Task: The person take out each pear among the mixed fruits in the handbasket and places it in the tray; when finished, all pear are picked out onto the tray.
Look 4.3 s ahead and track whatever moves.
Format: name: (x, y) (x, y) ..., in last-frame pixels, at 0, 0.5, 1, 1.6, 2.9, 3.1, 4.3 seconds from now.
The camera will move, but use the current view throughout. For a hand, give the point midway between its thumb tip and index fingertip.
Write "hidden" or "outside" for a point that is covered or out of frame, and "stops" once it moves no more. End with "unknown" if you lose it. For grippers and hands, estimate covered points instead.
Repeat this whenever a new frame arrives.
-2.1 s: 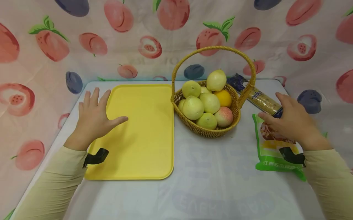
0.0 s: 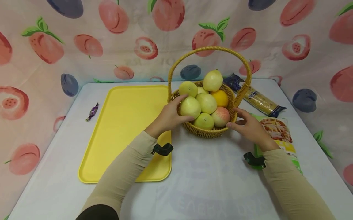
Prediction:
round yellow-green pear: (190, 108) (190, 107) (181, 106) (149, 101) (116, 86) (116, 86) (119, 88)
left hand: (192, 105) (194, 104) (185, 104) (152, 100) (118, 84) stops

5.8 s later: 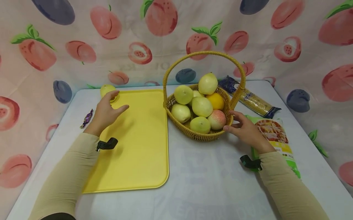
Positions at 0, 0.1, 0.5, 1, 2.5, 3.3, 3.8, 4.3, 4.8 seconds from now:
green pear: (200, 125) (200, 125) (200, 125) (200, 125) (201, 125) (201, 123) (194, 114) (179, 111) (158, 107)
left hand: (125, 98) (127, 100) (147, 113) (177, 120) (207, 122) (208, 119) (200, 111) (182, 108) (159, 105)

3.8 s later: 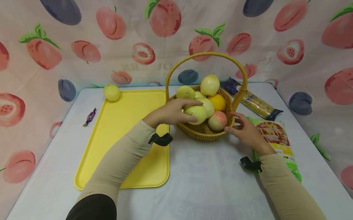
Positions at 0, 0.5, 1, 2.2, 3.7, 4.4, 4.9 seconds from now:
green pear: (195, 115) (180, 111) (160, 107) (132, 94) (132, 93) (132, 92) (139, 91)
left hand: (202, 112) (184, 108) (162, 105) (136, 88) (132, 88) (132, 87) (139, 87)

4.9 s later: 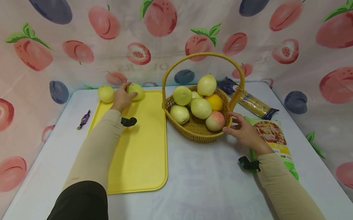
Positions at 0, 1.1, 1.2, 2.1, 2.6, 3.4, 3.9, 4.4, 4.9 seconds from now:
left hand: (135, 88) (142, 92) (144, 94) (178, 111) (184, 106) (187, 94) (188, 90) stops

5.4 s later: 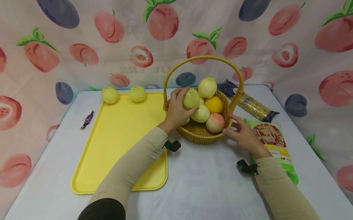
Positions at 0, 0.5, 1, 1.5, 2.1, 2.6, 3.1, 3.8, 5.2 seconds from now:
yellow-green pear: (191, 99) (190, 111) (169, 117) (143, 118) (122, 111) (110, 110) (105, 109) hidden (103, 107)
left hand: (194, 98) (193, 109) (171, 116) (145, 117) (123, 110) (112, 106) (106, 104) unknown

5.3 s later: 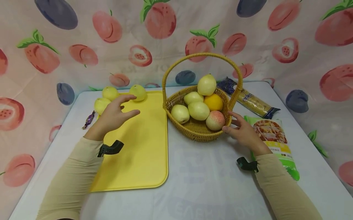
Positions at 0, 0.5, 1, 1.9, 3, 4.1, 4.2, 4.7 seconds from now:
pale green oval pear: (199, 111) (199, 111) (199, 111) (199, 111) (199, 112) (194, 104) (194, 104) (189, 109)
left hand: (139, 104) (171, 112) (194, 112) (199, 106) (200, 110) (197, 100) (197, 101) (191, 105)

